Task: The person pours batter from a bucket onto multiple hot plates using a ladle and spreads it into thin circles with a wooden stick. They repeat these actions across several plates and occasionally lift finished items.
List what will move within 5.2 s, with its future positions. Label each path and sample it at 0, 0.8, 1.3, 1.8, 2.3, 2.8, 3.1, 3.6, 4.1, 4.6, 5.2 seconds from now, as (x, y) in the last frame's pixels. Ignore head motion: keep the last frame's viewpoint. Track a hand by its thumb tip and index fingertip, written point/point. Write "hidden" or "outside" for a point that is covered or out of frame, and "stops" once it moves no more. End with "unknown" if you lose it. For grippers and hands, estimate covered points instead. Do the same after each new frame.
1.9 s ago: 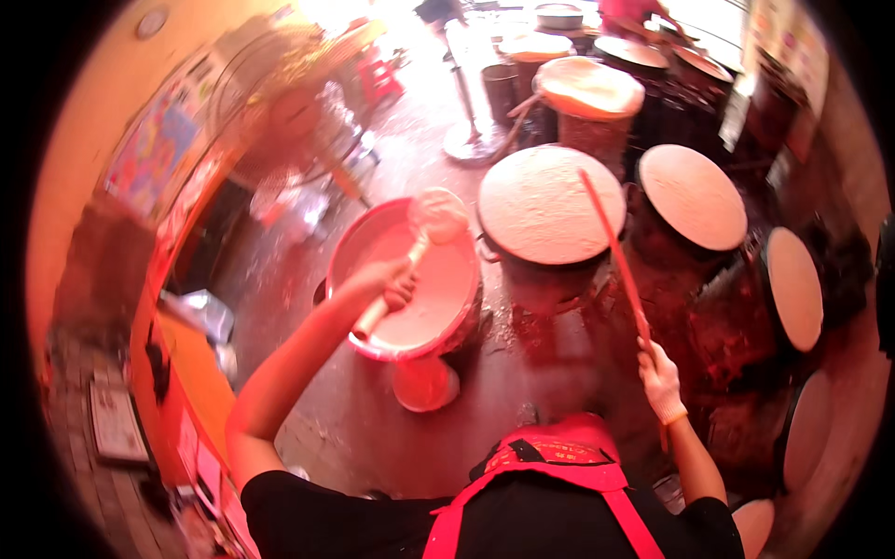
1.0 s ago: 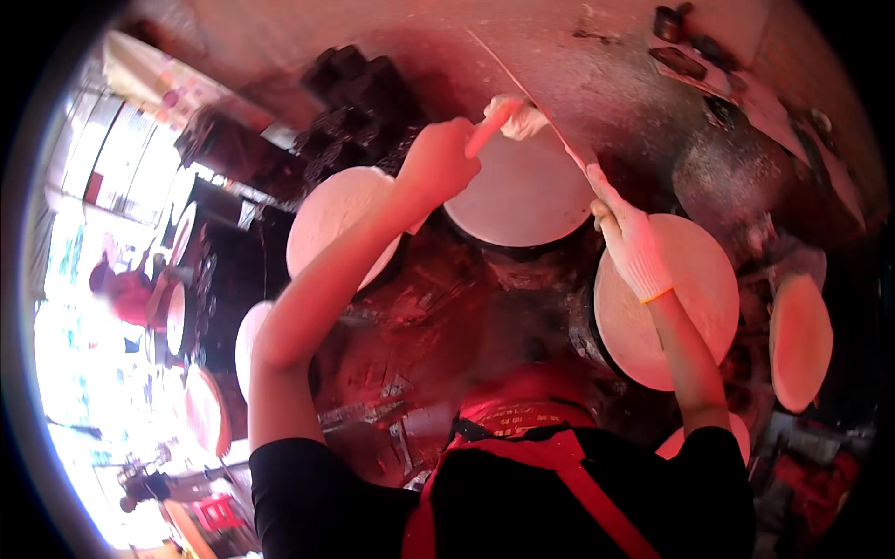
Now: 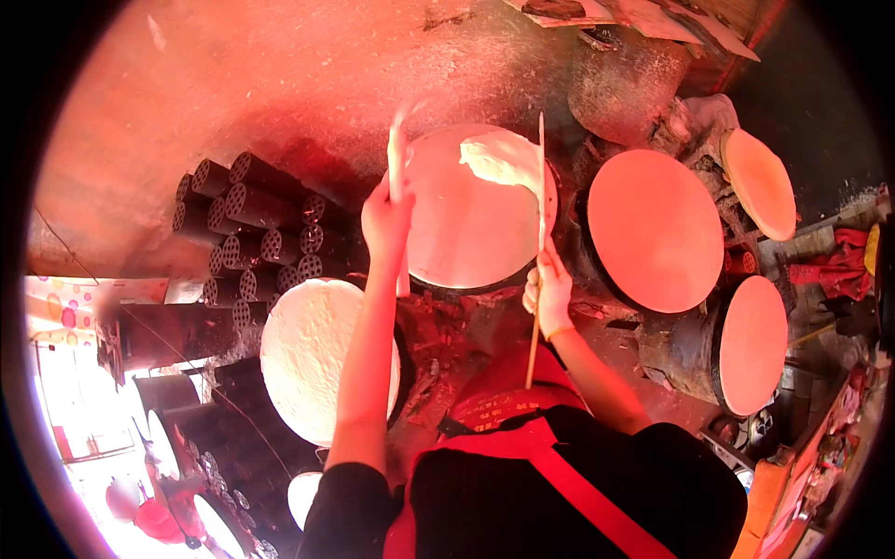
metal ladle with wooden handle: (397, 168) (384, 257) (423, 303) (453, 352) (455, 381) (463, 396) (449, 393) (422, 493) (429, 483) (457, 453) (502, 402)
long flat wooden stick: (541, 238) (515, 223) (541, 211) (485, 225) (482, 220) (525, 226) (527, 262) (393, 268) (504, 289) (530, 278) (550, 228)
left hand: (412, 194)/(410, 192) (377, 250)/(384, 259) (428, 312)/(441, 311) (459, 373)/(472, 356) (469, 393)/(476, 383) (473, 403)/(480, 395) (460, 405)/(466, 399) (439, 507)/(442, 496) (441, 492)/(446, 483) (474, 462)/(476, 453) (521, 410)/(522, 399)
right hand: (545, 256)/(544, 240) (521, 237)/(518, 219) (543, 211)/(535, 198) (528, 229)/(510, 224) (523, 215)/(505, 214) (574, 223)/(556, 221) (570, 280)/(557, 263) (397, 273)/(394, 261) (510, 295)/(507, 274) (546, 288)/(534, 270) (564, 233)/(552, 223)

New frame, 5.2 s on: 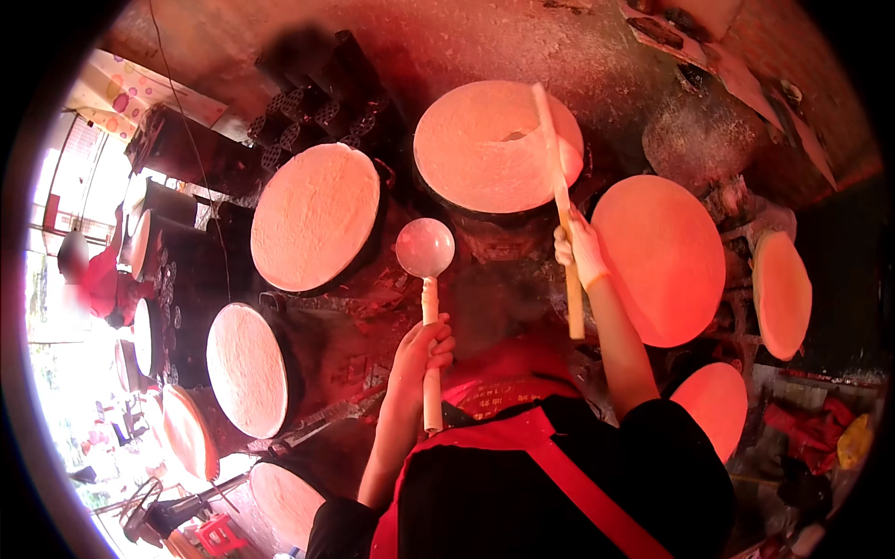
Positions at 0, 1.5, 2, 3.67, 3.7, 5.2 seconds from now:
metal ladle with wooden handle: (429, 305) (471, 209) (432, 242) (265, 445) (267, 448) (269, 554)
long flat wooden stick: (562, 203) (543, 227) (534, 221) (218, 113) (214, 108) (213, 384)
thin round pancake: (315, 217) (315, 217) (315, 217) (263, 180) (261, 176) (188, 435)
left hand: (441, 321)/(448, 315) (487, 212)/(486, 216) (437, 250)/(435, 254) (273, 454)/(272, 440) (274, 456)/(273, 443) (273, 555)/(274, 548)
right hand: (572, 212)/(566, 201) (553, 248)/(550, 235) (544, 244)/(548, 228) (255, 149)/(255, 151) (252, 139)/(252, 141) (208, 390)/(215, 392)

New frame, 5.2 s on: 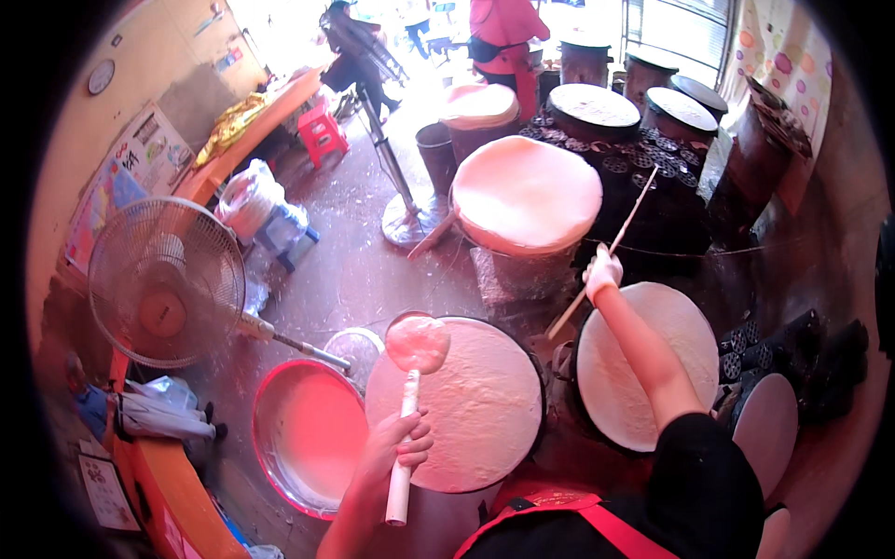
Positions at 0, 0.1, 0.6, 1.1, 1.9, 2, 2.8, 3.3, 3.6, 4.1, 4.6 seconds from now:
metal ladle with wooden handle: (410, 397) (447, 406) (768, 430) (790, 460) (817, 424) (794, 434) (634, 488) (626, 516) (623, 536) (618, 551) (632, 542)
long flat wooden stick: (610, 252) (647, 278) (791, 478) (752, 532) (749, 509) (747, 502) (763, 466) (774, 473) (760, 482) (761, 469) (757, 500)
left hand: (416, 414)/(428, 411) (453, 427)/(462, 422) (767, 443)/(760, 436) (777, 471)/(780, 460) (814, 431)/(812, 437) (789, 447)/(783, 448) (639, 506)/(635, 499) (636, 526)/(632, 522) (634, 540)/(631, 537) (630, 554)/(622, 551) (641, 548)/(636, 544)
right hand: (604, 242)/(596, 248) (638, 282)/(630, 286) (768, 534)/(772, 517) (742, 551)/(742, 541) (746, 518)/(752, 506) (745, 506)/(750, 497) (765, 467)/(768, 458) (772, 479)/(775, 467) (762, 496)/(760, 483) (769, 490)/(764, 478) (759, 509)/(757, 496)

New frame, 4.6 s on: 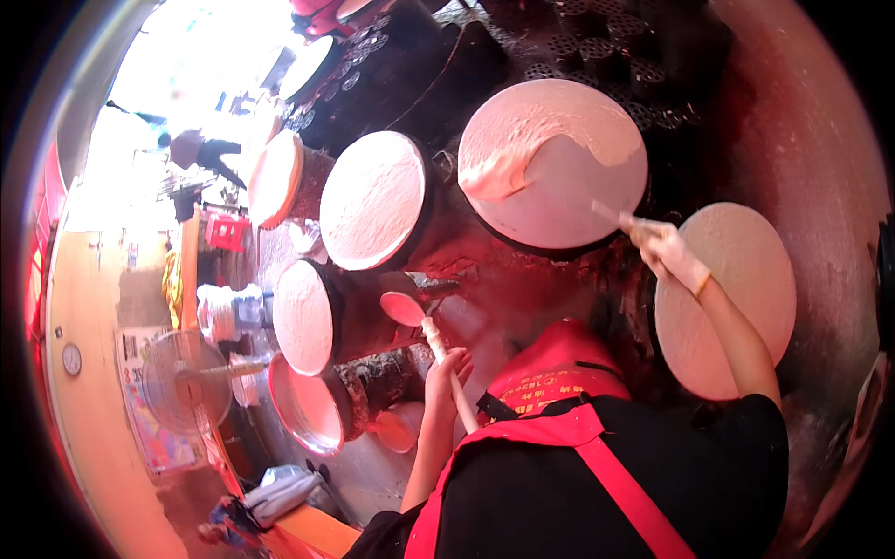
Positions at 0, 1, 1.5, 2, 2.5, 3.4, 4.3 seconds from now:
metal ladle with wooden handle: (438, 349) (380, 392) (401, 370) (436, 363) (464, 347) (443, 334) (454, 318)
long flat wooden stick: (622, 221) (467, 190) (539, 252) (588, 263) (627, 237) (579, 245) (603, 234)
left hand: (457, 352)/(461, 350) (393, 405)/(393, 393) (419, 383)/(419, 376) (455, 376)/(454, 372) (485, 359)/(483, 357) (456, 356)/(459, 350) (462, 334)/(459, 341)
right hand: (635, 230)/(623, 217) (467, 188)/(471, 180) (540, 251)/(543, 237) (595, 272)/(592, 256) (639, 252)/(633, 236) (577, 244)/(582, 224) (601, 237)/(604, 222)

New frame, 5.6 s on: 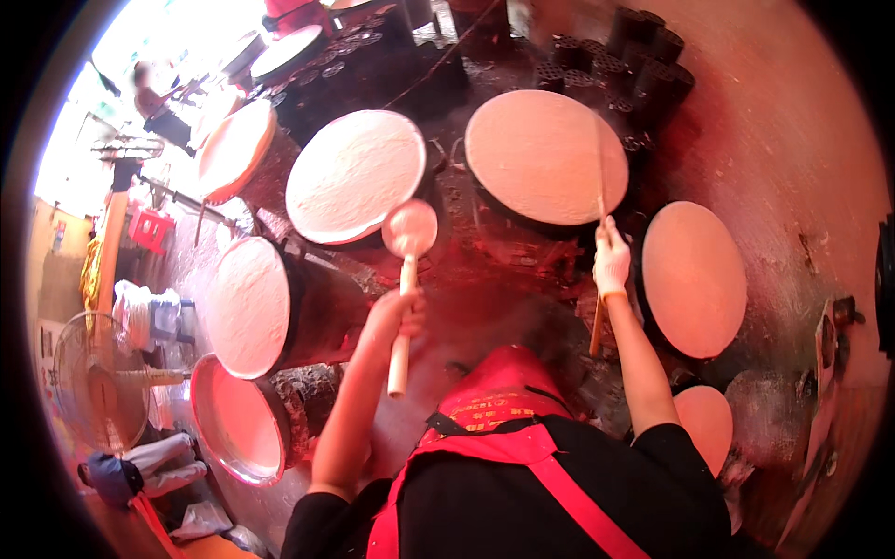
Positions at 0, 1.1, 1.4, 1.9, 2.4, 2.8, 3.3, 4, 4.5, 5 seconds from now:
metal ladle with wooden handle: (408, 279) (277, 396) (257, 378) (224, 382) (235, 419) (234, 425) (229, 441) (238, 458) (233, 432) (228, 425)
long flat wooden stick: (604, 224) (344, 253) (280, 189) (235, 39) (292, 105) (287, 114) (238, 233) (207, 238) (169, 143) (231, 190)
thin round pancake: (355, 176) (334, 175) (296, 171) (223, 119) (242, 147) (230, 157) (230, 157) (230, 157) hidden hidden
thin round pancake: (250, 306) (250, 306) (250, 306) (250, 306) (250, 306) (250, 306) (250, 306) (260, 304) (237, 202) (235, 150)
left hand: (420, 291)/(418, 296) (279, 404)/(286, 391) (259, 389)/(266, 373) (227, 388)/(233, 380) (237, 424)/(242, 414) (235, 432)/(240, 420) (231, 444)/(237, 436) (239, 459)/(245, 452) (235, 434)/(240, 428) (230, 431)/(234, 421)
right hand: (602, 229)/(609, 220) (376, 220)/(373, 215) (309, 145)/(318, 139) (199, 58)/(196, 60) (281, 111)/(288, 113) (279, 123)/(282, 127) (250, 233)/(252, 228) (222, 245)/(227, 245) (183, 144)/(190, 142) (237, 161)/(240, 161)

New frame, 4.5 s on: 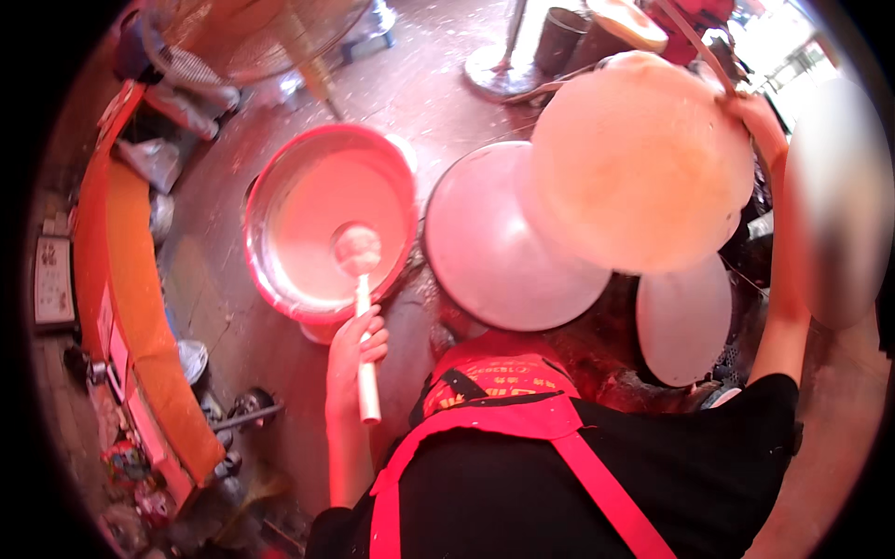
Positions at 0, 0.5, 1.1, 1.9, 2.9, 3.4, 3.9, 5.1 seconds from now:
metal ladle with wooden handle: (364, 302) (389, 317) (365, 316) (342, 252) (237, 233) (481, 289) (773, 325) (643, 330)
long flat wooden stick: (716, 67) (640, 135) (622, 132) (368, 255) (356, 232) (631, 362) (758, 364) (675, 357)
thin round pancake: (640, 164) (663, 106) stops
left hand: (368, 312)/(377, 308) (385, 330)/(401, 322) (351, 333)/(376, 322) (347, 244)/(354, 245) (236, 225)/(239, 238) (455, 286)/(450, 305) (767, 324)/(767, 311) (639, 355)/(630, 359)
right hand: (723, 100)/(720, 102) (675, 140)/(674, 141) (649, 151)/(651, 138) (386, 275)/(376, 246) (409, 279)/(393, 241) (612, 429)/(618, 408) (737, 405)/(749, 385) (676, 359)/(678, 353)

